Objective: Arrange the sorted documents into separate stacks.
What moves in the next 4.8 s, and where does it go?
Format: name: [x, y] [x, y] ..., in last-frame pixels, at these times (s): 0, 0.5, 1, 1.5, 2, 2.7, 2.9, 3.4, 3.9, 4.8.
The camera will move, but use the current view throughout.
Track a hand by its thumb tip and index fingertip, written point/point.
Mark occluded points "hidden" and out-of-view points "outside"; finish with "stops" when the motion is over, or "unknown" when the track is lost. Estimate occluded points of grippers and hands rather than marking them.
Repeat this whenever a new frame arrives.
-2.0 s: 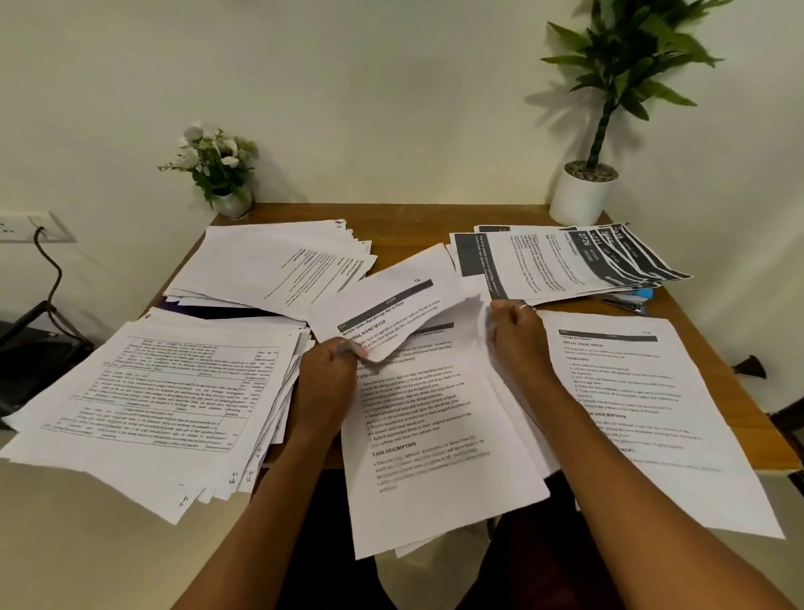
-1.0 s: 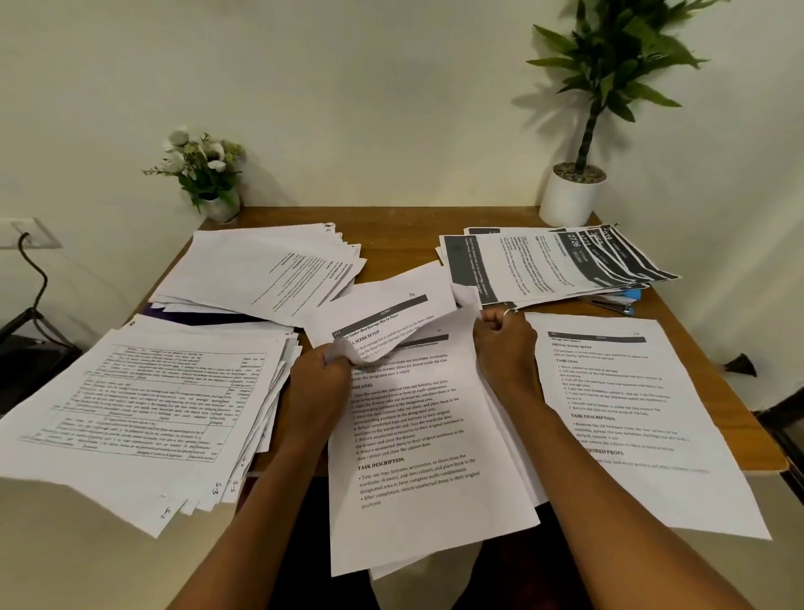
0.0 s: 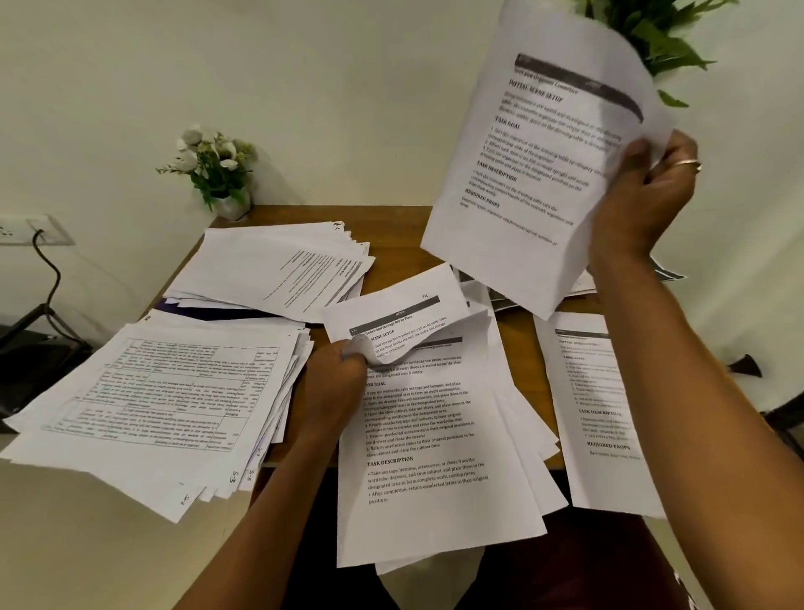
thick stack of printed sheets: [430, 438] [430, 439] [430, 422] [421, 396] [424, 406] [430, 415] [430, 415] [442, 418] [434, 427] [430, 428]
single printed sheet: [543, 161] [481, 233] [435, 269] hidden hidden hidden hidden hidden hidden hidden
left hand: [361, 346]/[380, 353] [361, 349]/[376, 362] [353, 342]/[362, 353] [346, 333]/[349, 334] [358, 340]/[338, 319] [359, 344]/[350, 325] [359, 343]/[351, 324] [362, 372]/[370, 379] [359, 376]/[369, 377] [368, 341]/[325, 293]
right hand: [639, 138]/[644, 139] [556, 196]/[558, 196] [482, 265]/[486, 250] [450, 323]/[450, 316] [439, 335]/[435, 331] [488, 318]/[487, 301] [479, 315]/[489, 299] [488, 314]/[484, 311] [480, 336]/[471, 340] [454, 341]/[442, 326]

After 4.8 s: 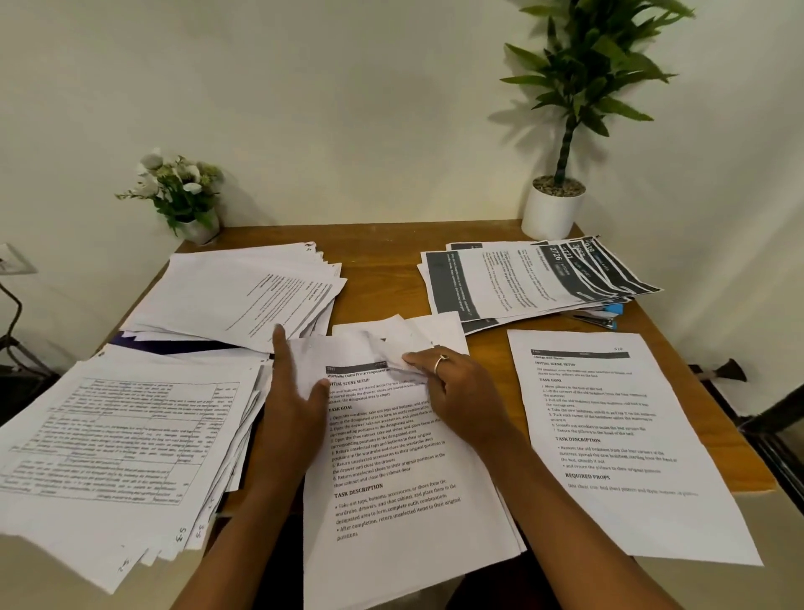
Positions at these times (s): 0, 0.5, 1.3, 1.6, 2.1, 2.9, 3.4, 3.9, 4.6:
thick stack of printed sheets: [400, 465] [406, 470] [414, 462] [412, 464] [413, 464] [410, 462] [401, 463] [407, 449] [396, 462]
single printed sheet: hidden hidden hidden hidden hidden [446, 315] [397, 302] hidden hidden
left hand: [331, 374]/[284, 324] [351, 370]/[361, 376] [354, 381]/[355, 372] [353, 383]/[358, 380] [353, 381]/[356, 379] [345, 383]/[353, 385] [336, 381]/[343, 381] [328, 383]/[340, 384] [318, 382]/[329, 382]
right hand: [424, 369]/[411, 353] [381, 385]/[385, 345] [475, 340]/[471, 323] [461, 323]/[459, 324] [448, 338]/[449, 332] [481, 311]/[481, 306] [432, 347]/[426, 339] [459, 337]/[465, 324] [490, 312]/[496, 309]

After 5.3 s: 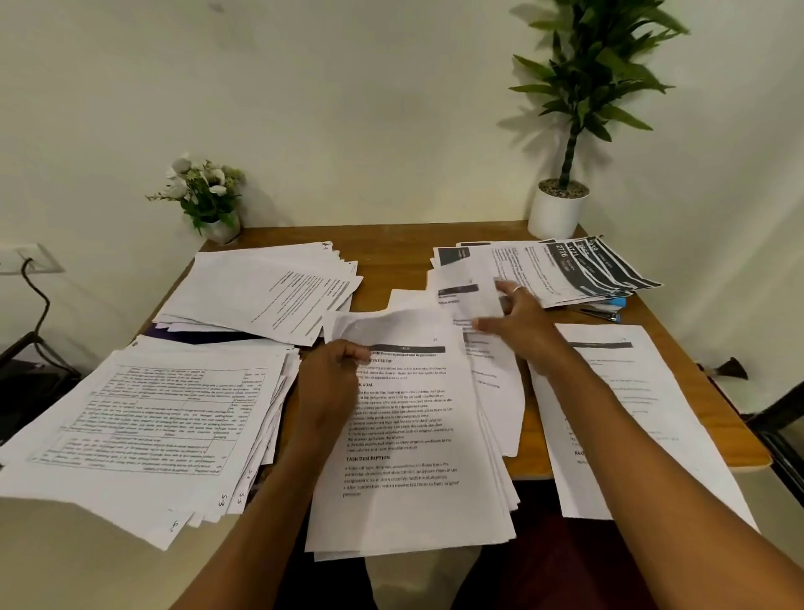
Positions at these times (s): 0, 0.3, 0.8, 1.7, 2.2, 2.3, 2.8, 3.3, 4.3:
thick stack of printed sheets: [408, 434] [415, 436] [404, 467] [400, 441] [415, 422] [415, 427] [417, 428] [420, 424] [422, 432]
single printed sheet: [484, 346] [480, 297] [527, 202] hidden hidden hidden hidden hidden hidden
single printed sheet: hidden hidden hidden hidden hidden hidden [484, 318] [497, 278] [462, 263]
left hand: [347, 361]/[368, 358] [354, 365]/[362, 365] [366, 377]/[360, 391] [350, 356]/[351, 361] [347, 351]/[348, 352] [348, 353]/[351, 355] [345, 357]/[348, 359] [351, 359]/[351, 357] [348, 367]/[336, 369]
right hand: [472, 319]/[486, 283] [510, 287]/[520, 278] [565, 227]/[584, 226] [440, 365]/[432, 366] [442, 352]/[448, 337] [450, 344]/[464, 325] [493, 317]/[493, 319] [548, 251]/[542, 253] [526, 250]/[521, 249]

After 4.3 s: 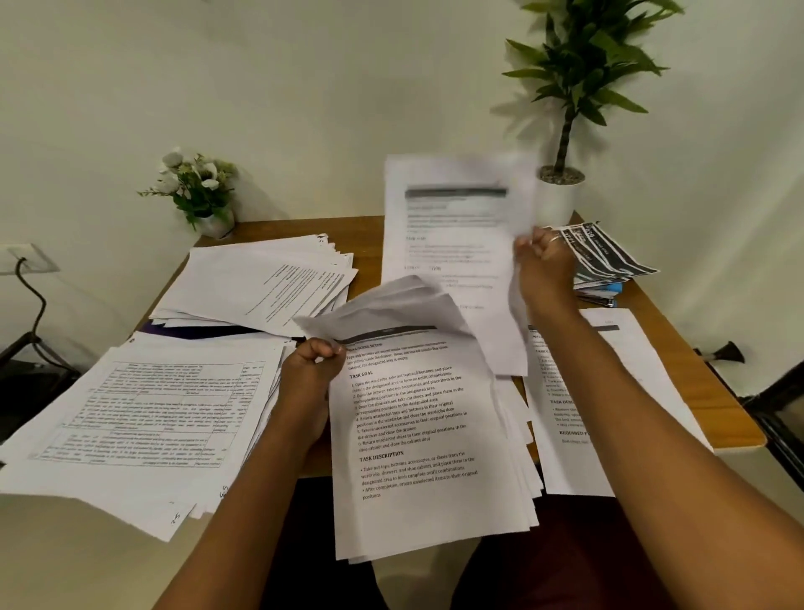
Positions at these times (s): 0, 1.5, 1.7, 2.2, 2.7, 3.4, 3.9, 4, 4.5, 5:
thick stack of printed sheets: [421, 421] [429, 430] [430, 432] [410, 435] [395, 431] [437, 414] [438, 411] [438, 410] [431, 397] [427, 402]
left hand: [346, 358]/[334, 360] [362, 346]/[361, 334] [364, 344]/[361, 333] [365, 355]/[370, 339] [358, 352]/[363, 338] [359, 350]/[346, 329] [359, 351]/[346, 329] [357, 352]/[346, 329] [342, 351]/[303, 326] [325, 344]/[334, 336]
right hand: [521, 237]/[517, 237] [440, 336]/[446, 352] [435, 341]/[443, 342] [426, 313]/[415, 329] [430, 337]/[422, 326] [459, 313]/[487, 295] [484, 317]/[480, 304] [482, 318]/[480, 305] [495, 334]/[473, 313] [470, 331]/[467, 346]

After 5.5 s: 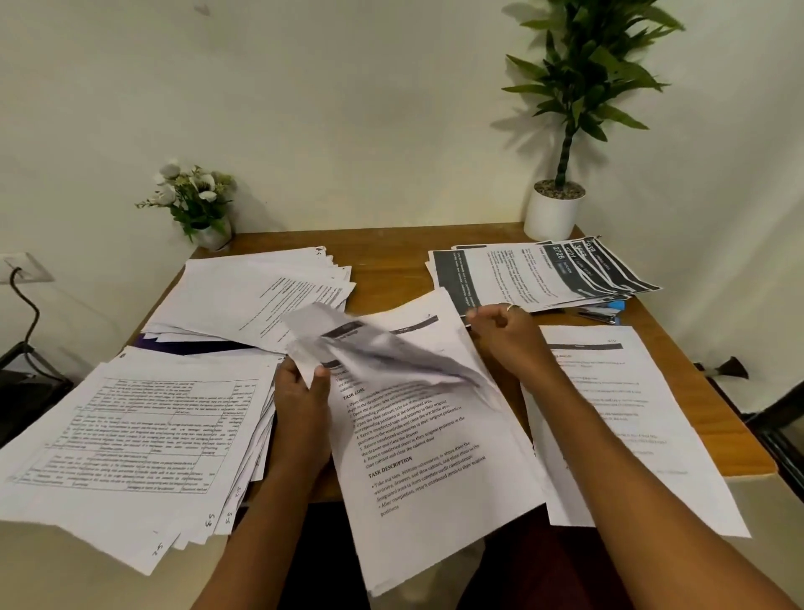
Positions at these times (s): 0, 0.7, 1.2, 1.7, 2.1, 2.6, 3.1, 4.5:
thick stack of printed sheets: [425, 434] [425, 439] [423, 430] [428, 447] [429, 446] [429, 447] [430, 449] [421, 258]
left hand: [318, 365]/[313, 359] [325, 364]/[315, 354] [325, 364]/[324, 357] [328, 368]/[319, 359] [329, 369]/[324, 355] [330, 368]/[325, 352] [331, 368]/[328, 352] [374, 257]/[367, 249]
right hand: [468, 312]/[473, 319] [466, 330]/[470, 327] [465, 304]/[465, 309] [469, 293]/[457, 329] [457, 339]/[462, 339] [496, 311]/[495, 303] [491, 322]/[486, 315] [459, 260]/[468, 249]

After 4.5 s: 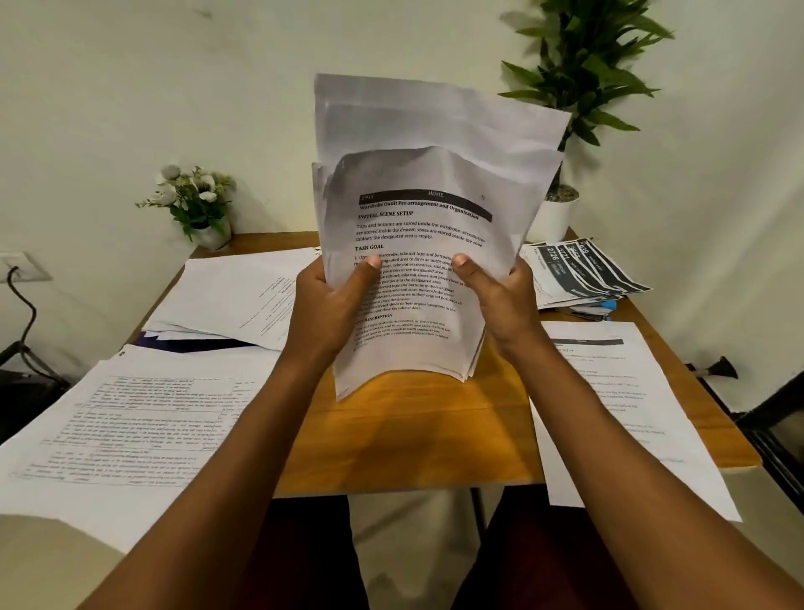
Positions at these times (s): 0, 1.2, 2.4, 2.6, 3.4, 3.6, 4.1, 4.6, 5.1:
thick stack of printed sheets: [418, 258] [407, 393] [405, 391] [397, 380] [413, 404] [414, 401] [415, 288] [408, 298] [470, 388]
thin stack of printed sheets: [628, 409] [610, 414] [572, 399] [555, 387] [425, 535] [424, 535] hidden hidden hidden
left hand: [373, 256]/[367, 249] [370, 369]/[368, 364] [370, 371]/[369, 358] [356, 369]/[356, 351] [370, 379]/[332, 333] [369, 377]/[368, 359] [374, 280]/[360, 267] [375, 343]/[368, 341] [422, 360]/[414, 337]
right hand: [455, 260]/[464, 249] [552, 365]/[622, 345] [571, 349]/[588, 345] [565, 335]/[569, 326] [461, 352]/[454, 359] [469, 324]/[446, 340] [457, 267]/[461, 260] [454, 318]/[454, 317] [524, 311]/[528, 278]

